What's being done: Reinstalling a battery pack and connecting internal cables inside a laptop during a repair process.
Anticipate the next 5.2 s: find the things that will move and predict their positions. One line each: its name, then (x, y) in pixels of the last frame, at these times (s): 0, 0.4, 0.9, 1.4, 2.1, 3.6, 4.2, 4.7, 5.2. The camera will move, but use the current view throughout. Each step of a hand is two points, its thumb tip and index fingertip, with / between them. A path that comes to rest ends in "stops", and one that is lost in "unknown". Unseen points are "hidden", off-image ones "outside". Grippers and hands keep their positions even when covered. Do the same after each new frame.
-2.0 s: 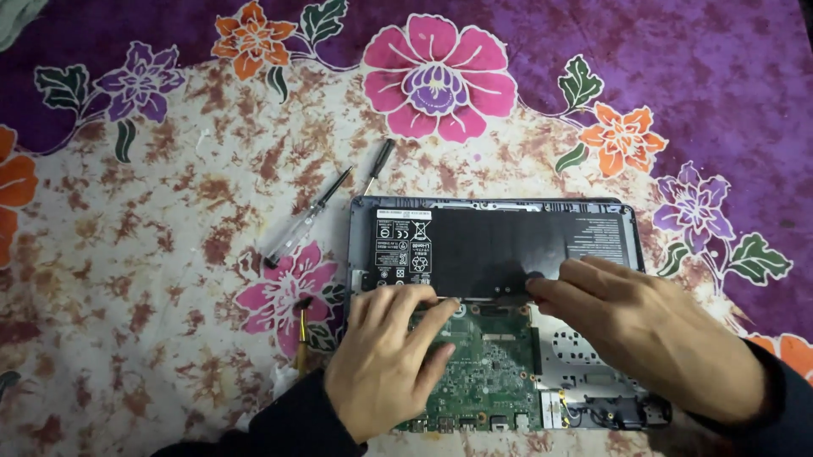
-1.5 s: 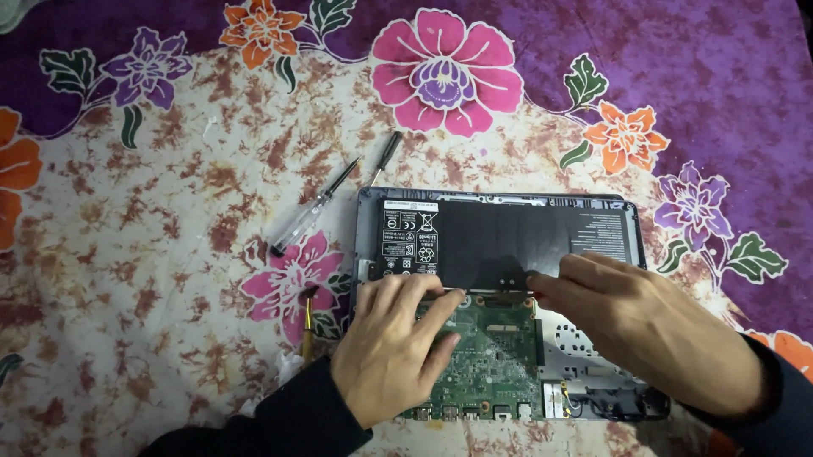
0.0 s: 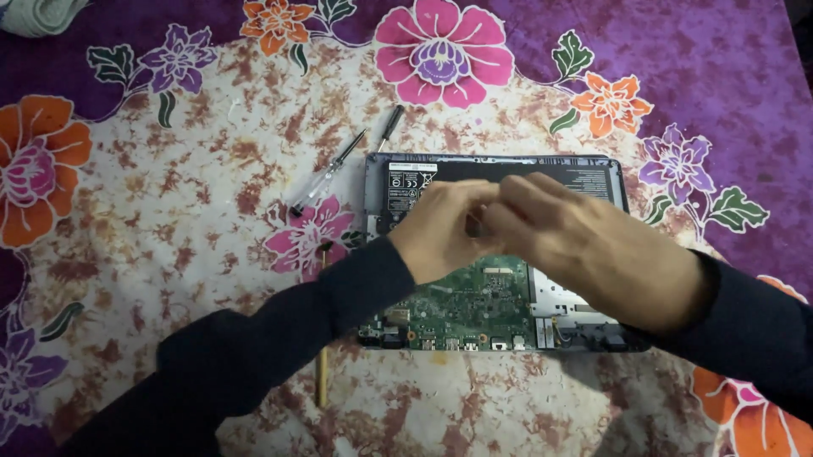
red-handled screwdriver: hidden hidden (494, 237) hidden hidden (542, 242) (558, 252) (543, 253) (553, 262)
left hand: (506, 243)/(515, 220) (510, 245)/(507, 232) (515, 249)/(481, 232) (500, 238)/(489, 240) (511, 246)/(494, 246) (513, 266)/(523, 220) (461, 257)/(460, 242) (481, 283)/(464, 246) (479, 279)/(464, 247)
right hand: (524, 236)/(497, 227) (512, 237)/(483, 215) (499, 250)/(494, 241) (522, 219)/(498, 238) (535, 229)/(505, 237) (568, 244)/(565, 236) (579, 262)/(588, 256) (564, 267)/(552, 257) (602, 278)/(580, 273)

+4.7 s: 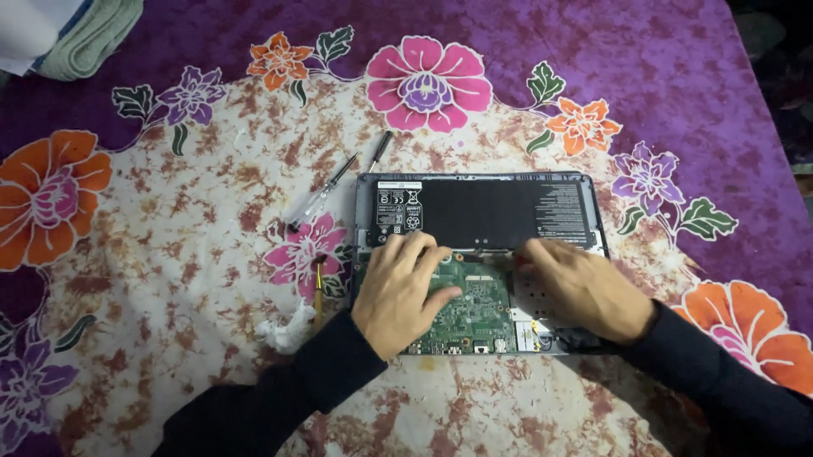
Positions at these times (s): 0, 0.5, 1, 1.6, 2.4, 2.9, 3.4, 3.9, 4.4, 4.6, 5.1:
red-handled screwdriver: (520, 260) (529, 269) (532, 271) (509, 266) (509, 258) (494, 238) (414, 241) (412, 239) (399, 239) (394, 239) (381, 239)
left hand: (461, 289)/(446, 256) (459, 286)/(445, 256) (467, 287)/(453, 258) (423, 260)/(446, 247) (434, 230)/(428, 230) (350, 262)/(368, 254) (364, 263)/(369, 259) (364, 257)/(377, 258) (365, 255)/(374, 256) (373, 250)/(367, 250) (399, 243)/(382, 233)
right hand: (539, 273)/(528, 264) (574, 282)/(553, 278) (550, 283)/(555, 280) (521, 279)/(520, 271) (519, 270)/(523, 261) (498, 247)/(500, 235) (416, 243)/(417, 239) (414, 241)/(419, 242) (401, 239)/(408, 240) (367, 246)/(373, 243) (380, 216)/(373, 200)

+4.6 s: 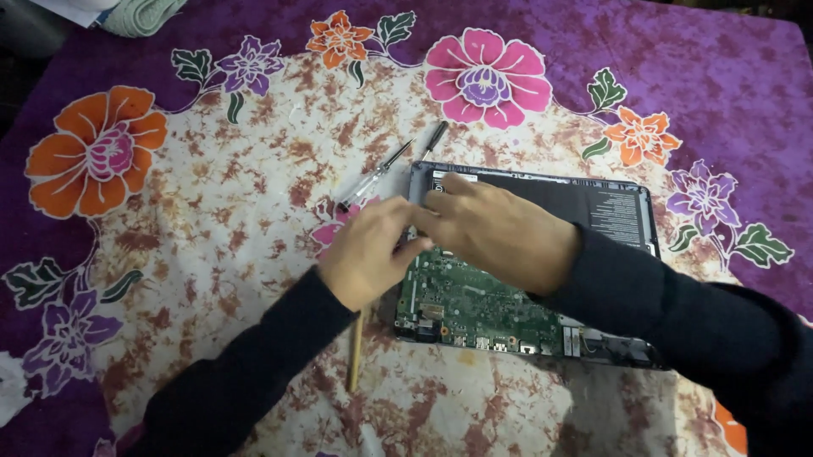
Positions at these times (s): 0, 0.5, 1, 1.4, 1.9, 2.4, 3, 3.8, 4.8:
red-handled screwdriver: (458, 227) (445, 226) hidden hidden hidden hidden (480, 215) (566, 232) (566, 264)
left hand: (429, 237)/(422, 236) (462, 232)/(444, 221) (449, 228)/(435, 225) (445, 229)/(437, 226) (444, 233)/(427, 229) (453, 234)/(440, 214) (435, 240)/(440, 230) (498, 238)/(501, 218) (476, 265)/(481, 247)
right hand: (432, 231)/(437, 229) (451, 202)/(443, 186) (433, 220)/(433, 218) (429, 234)/(429, 217) (434, 221)/(438, 212) (441, 221)/(453, 217) (489, 207)/(489, 202) (586, 232)/(585, 228) (575, 277)/(599, 281)

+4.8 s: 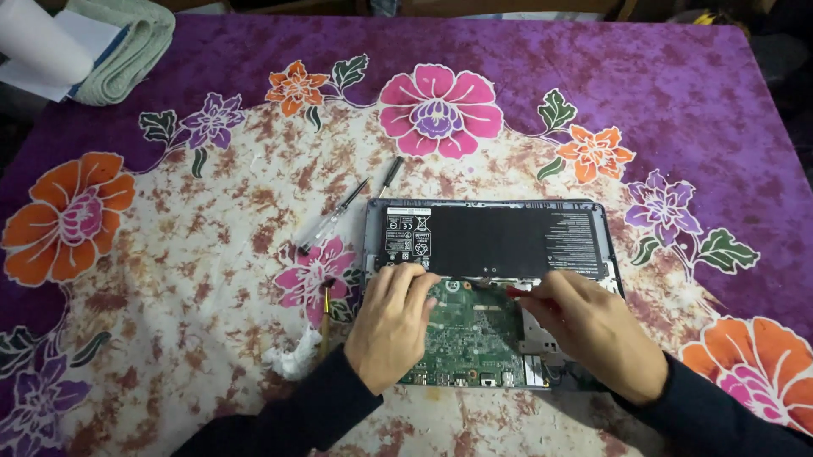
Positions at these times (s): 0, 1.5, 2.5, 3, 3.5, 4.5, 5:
red-handled screwdriver: (514, 293) (494, 283) (495, 289) (526, 280) (535, 322) (539, 327) (540, 334)
battery cable with white connector: (464, 279) (456, 276) (466, 279) (468, 267) (449, 271) stops
left hand: (430, 299)/(435, 281) (400, 287)/(414, 269) (476, 255)/(466, 258) (455, 250)/(449, 242) (494, 342)/(489, 312) (466, 313)/(462, 308) (471, 328)/(470, 316)
right hand: (524, 305)/(547, 308) (502, 290)/(502, 282) (506, 303)/(504, 293) (530, 290)/(525, 279) (547, 330)/(523, 322) (552, 340)/(536, 325) (564, 348)/(543, 333)

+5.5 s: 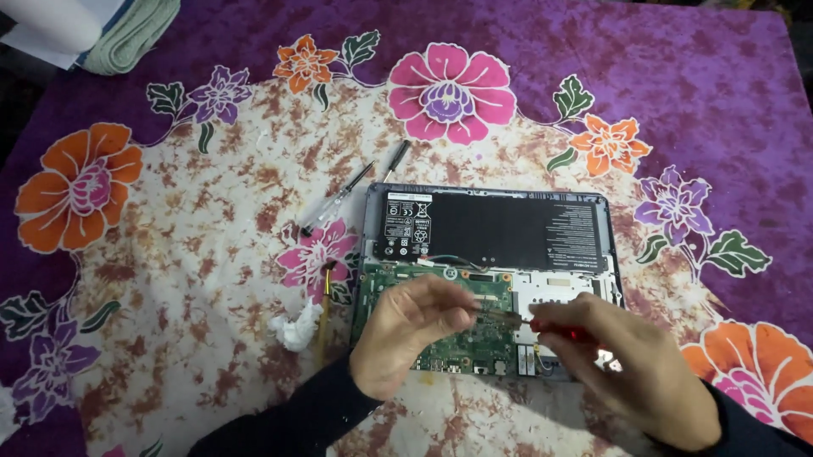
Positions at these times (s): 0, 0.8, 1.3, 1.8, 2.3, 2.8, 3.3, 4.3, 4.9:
red-handled screwdriver: (536, 325) (492, 260) (486, 261) (479, 262) (473, 263) (474, 263) (475, 263) hidden hidden
left hand: (469, 320)/(465, 303) (491, 357)/(467, 293) (490, 355)/(466, 291) (463, 275)/(471, 220) (486, 273)/(485, 196) (481, 269)/(478, 188) (490, 273)/(484, 214) (483, 265)/(472, 262) (491, 267)/(456, 268)
right hand: (546, 344)/(540, 321) (495, 266)/(501, 264) (495, 252)/(489, 280) (475, 270)/(474, 283) (482, 269)/(467, 263) (472, 260)/(472, 262) (492, 270)/(492, 273) (475, 269)/(473, 272) (486, 273)/(481, 271)

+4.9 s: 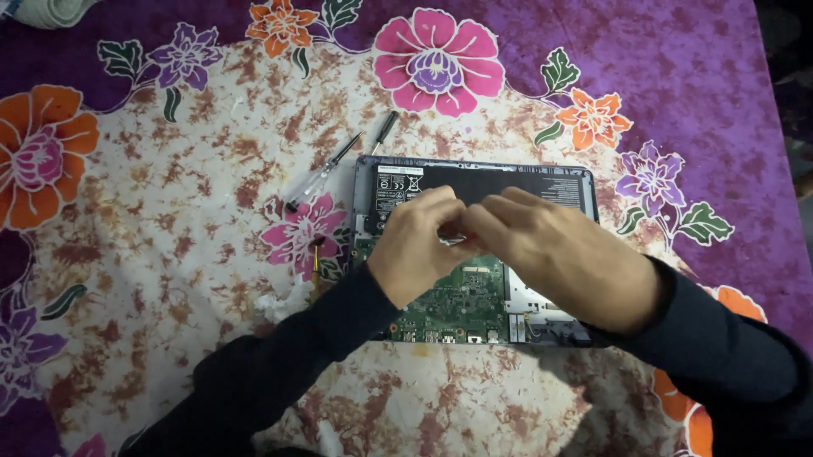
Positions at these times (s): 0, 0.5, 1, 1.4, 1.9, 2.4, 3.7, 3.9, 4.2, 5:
red-handled screwdriver: hidden (469, 238) (477, 238) (465, 237) (459, 238) hidden (520, 232) (527, 241) (535, 242) (545, 252)
left hand: (486, 240)/(453, 241) (483, 254)/(462, 232) (465, 301)/(453, 257) (466, 302)/(455, 256) (467, 303)/(453, 259) (468, 303)/(454, 258) (461, 287)/(458, 252) (471, 272)/(465, 239) (452, 260)/(456, 242) (459, 274)/(459, 264)
right hand: (485, 245)/(481, 243) (484, 245)/(477, 242) (487, 234)/(487, 238) (489, 243)/(479, 242) (482, 247)/(468, 235) (498, 251)/(475, 237) (528, 232)/(514, 230) (542, 239)/(522, 239) (549, 239)/(532, 239) (555, 258)/(543, 251)

